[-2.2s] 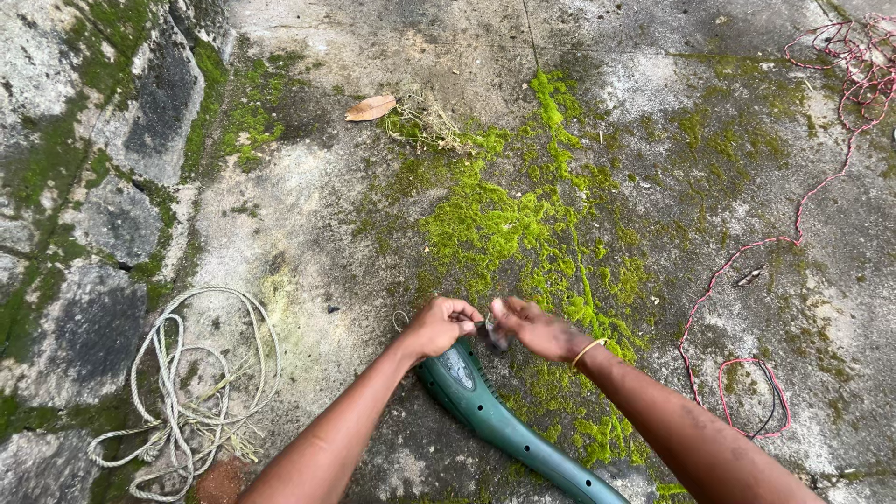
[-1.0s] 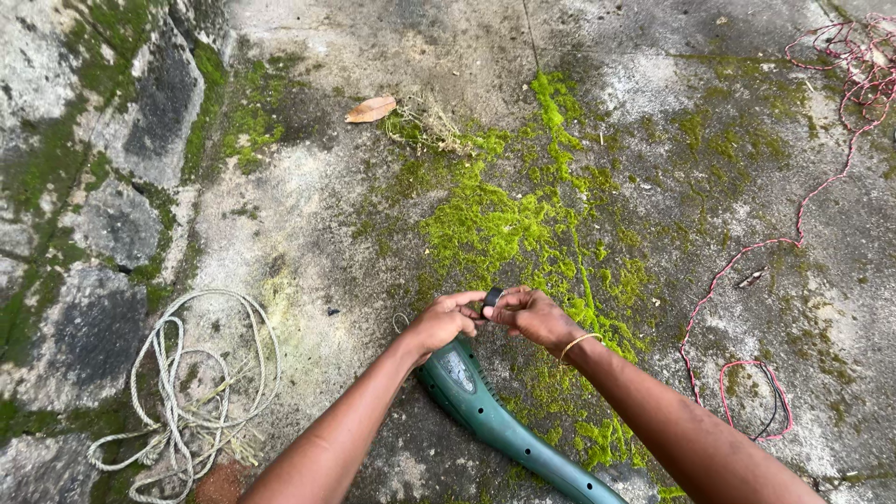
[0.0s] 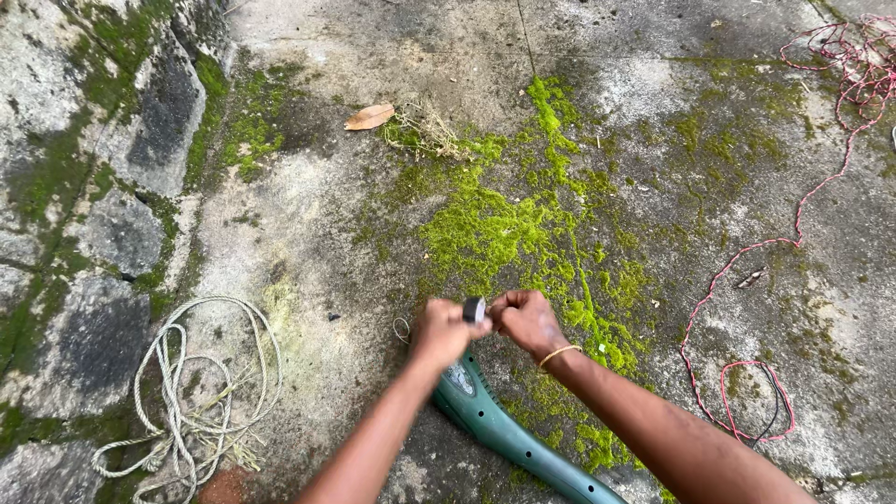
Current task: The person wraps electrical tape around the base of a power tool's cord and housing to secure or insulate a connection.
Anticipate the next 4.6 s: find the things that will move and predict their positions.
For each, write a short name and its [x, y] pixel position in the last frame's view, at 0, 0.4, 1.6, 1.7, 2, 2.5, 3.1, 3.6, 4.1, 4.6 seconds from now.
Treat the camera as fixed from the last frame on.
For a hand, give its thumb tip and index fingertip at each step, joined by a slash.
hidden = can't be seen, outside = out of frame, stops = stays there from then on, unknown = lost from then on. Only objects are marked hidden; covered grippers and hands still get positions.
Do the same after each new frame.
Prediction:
roll of black electrical tape: [475, 309] [489, 335] [485, 336] [487, 334] [487, 315] [488, 321] [491, 313] [490, 316] [488, 318] [484, 321]
left hand: [486, 327]/[477, 332] [475, 375]/[480, 363] [475, 333]/[483, 326] [472, 330]/[481, 325] [470, 320]/[480, 322] [473, 332]/[474, 345] [477, 329]/[486, 333] [477, 343]/[475, 348] [465, 322]/[476, 325] [459, 314]/[470, 315]
right hand: [498, 317]/[493, 321] [492, 319]/[491, 325] [475, 319]/[472, 318] [480, 314]/[478, 313] [477, 315]/[486, 301] [488, 308]/[492, 308] [498, 309]/[491, 293] [485, 315]/[487, 303] [490, 340]/[470, 309] [494, 361]/[469, 363]

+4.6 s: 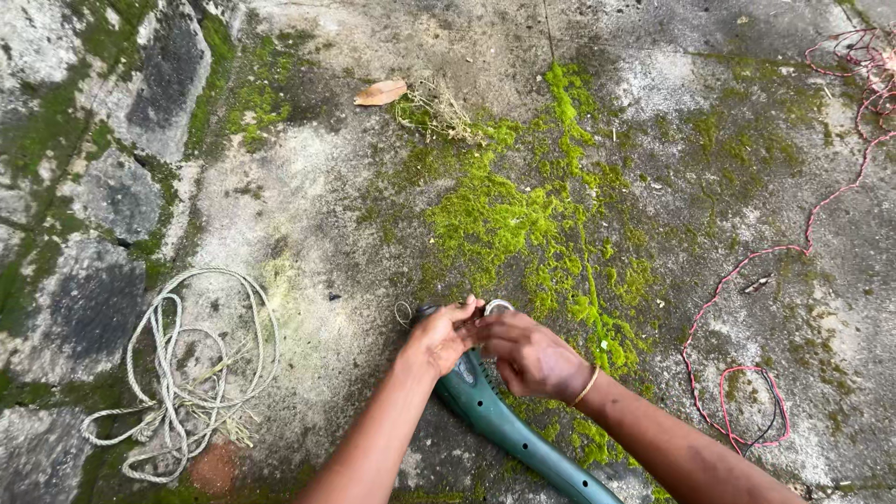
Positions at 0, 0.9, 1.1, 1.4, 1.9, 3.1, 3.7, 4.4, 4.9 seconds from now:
roll of black electrical tape: [498, 312] [497, 317] [504, 314] [506, 321] [503, 327] [510, 341] [509, 335] [512, 343] [509, 347]
left hand: [471, 302]/[481, 304] [488, 309]/[490, 312] [490, 315]/[492, 321] [485, 326]/[489, 326] [481, 334]/[483, 330] [484, 332]/[487, 334] [491, 322]/[491, 324] [499, 336]/[499, 341] [497, 337]/[496, 341]
right hand: [506, 353]/[481, 353] [503, 332]/[501, 310] [507, 332]/[496, 323] [504, 343]/[526, 311] [497, 305]/[500, 327] [520, 347]/[485, 343] [513, 345]/[500, 309] [499, 342]/[500, 318] [499, 343]/[499, 323]

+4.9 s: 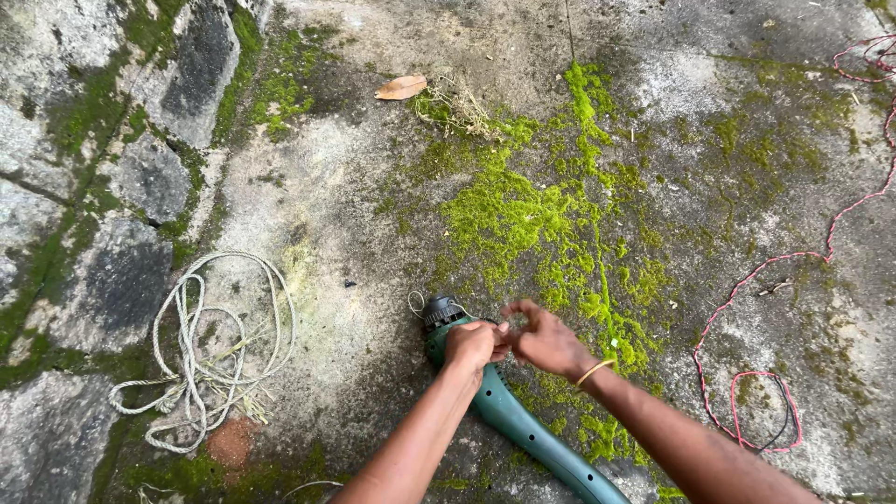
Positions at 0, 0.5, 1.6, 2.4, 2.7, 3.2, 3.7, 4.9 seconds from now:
roll of black electrical tape: [517, 337] [571, 258] [540, 259] [474, 293] [475, 301] [479, 301] [486, 294] [487, 295]
left hand: [504, 329]/[503, 333] [521, 320]/[510, 327] [513, 246]/[509, 251] [441, 316]/[444, 315] [444, 322]/[451, 324] [452, 318]/[457, 319] [457, 319]/[462, 315] [446, 306]/[456, 309]
right hand: [507, 333]/[508, 313] [588, 238]/[582, 203] [534, 266]/[532, 214] [470, 306]/[460, 301] [475, 314]/[458, 306] [471, 317]/[458, 303] [471, 312]/[467, 303] [471, 311]/[475, 299]

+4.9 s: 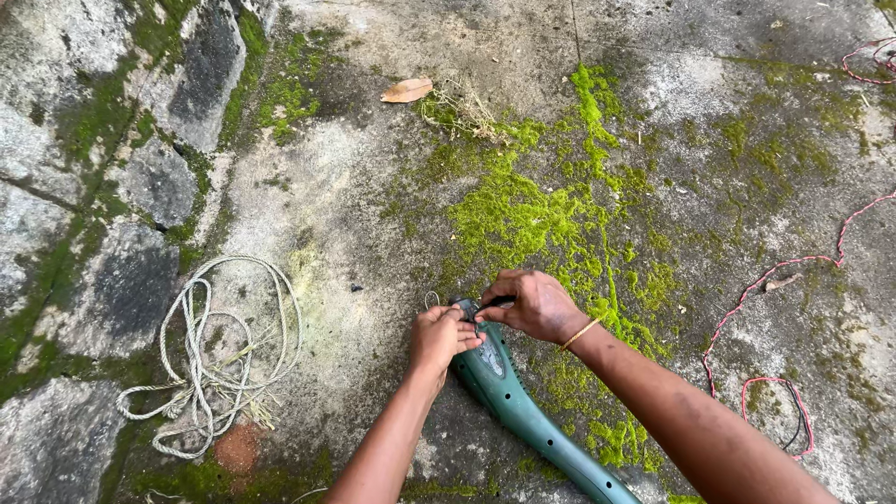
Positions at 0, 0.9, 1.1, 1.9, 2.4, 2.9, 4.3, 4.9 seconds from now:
roll of black electrical tape: [498, 301] [491, 315] [488, 315] [495, 311] [496, 324] [469, 343] [465, 304] [464, 295]
left hand: [457, 311]/[467, 314] [465, 322]/[463, 322] [463, 326]/[463, 324] [467, 312]/[469, 315] [462, 327]/[467, 339] [453, 306]/[458, 317] [460, 322]/[450, 303] [442, 293]/[455, 287]
right hand: [483, 318]/[486, 304] [479, 334]/[473, 322] [480, 335]/[470, 316] [492, 327]/[476, 294] [506, 338]/[470, 296] [479, 340]/[478, 334] [478, 304]/[469, 278] [477, 307]/[479, 311]

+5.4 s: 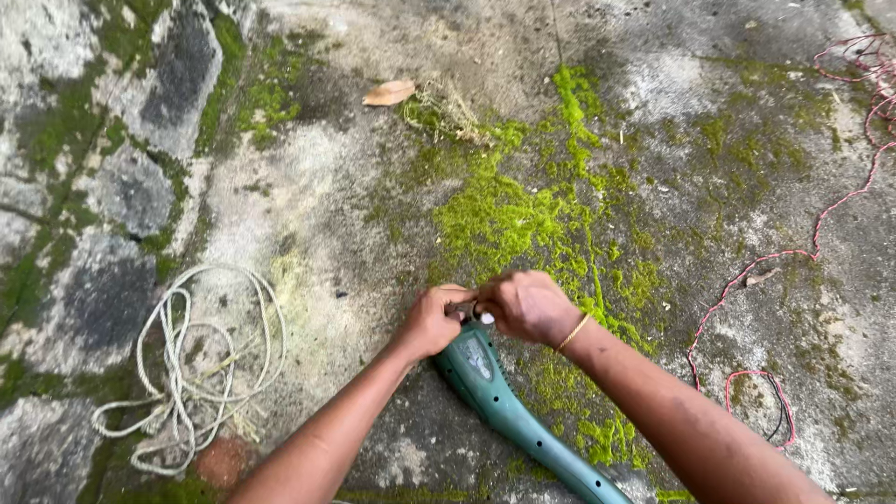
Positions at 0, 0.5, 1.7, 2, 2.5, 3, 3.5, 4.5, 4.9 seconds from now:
roll of black electrical tape: [480, 314] [472, 323] [459, 331] [459, 305] [478, 325] [443, 313] [464, 302] [479, 319] [450, 315]
left hand: [463, 317]/[477, 302] [499, 337]/[483, 319] [457, 324]/[466, 336] [433, 274]/[453, 293] [477, 348]/[476, 311] [463, 320]/[456, 301] [471, 285]/[462, 296] [501, 326]/[480, 308] [473, 324]/[459, 313]
right hand: [483, 304]/[479, 301] [484, 303]/[494, 314] [492, 303]/[504, 319] [495, 315]/[488, 329] [481, 297]/[482, 305] [475, 298]/[477, 310] [475, 303]/[484, 310] stops

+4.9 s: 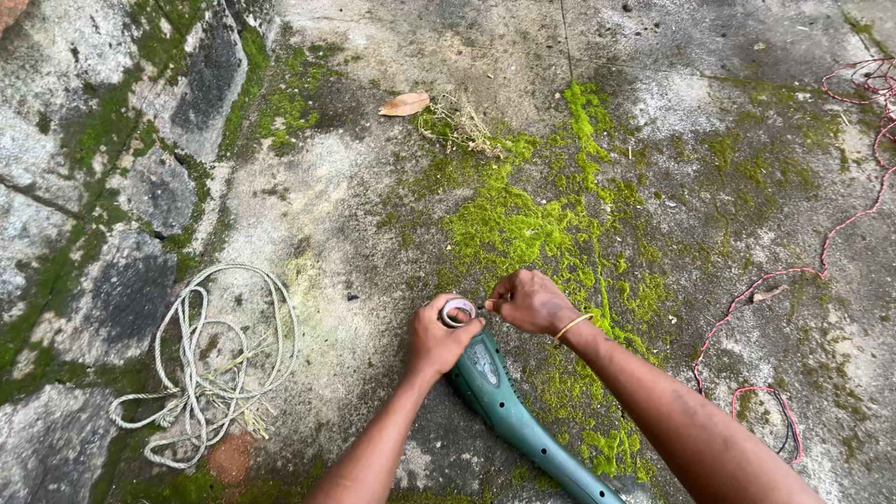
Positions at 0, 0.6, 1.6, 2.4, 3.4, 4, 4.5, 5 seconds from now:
roll of black electrical tape: [456, 314] [444, 306] [487, 322] [474, 288] [465, 292] [464, 318] [483, 287] [479, 327]
left hand: [479, 323]/[465, 312] [462, 321]/[449, 312] [483, 346]/[486, 310] [453, 276]/[452, 281] [475, 304]/[466, 283] [483, 335]/[474, 321] [473, 304]/[466, 283] [485, 352]/[484, 320]

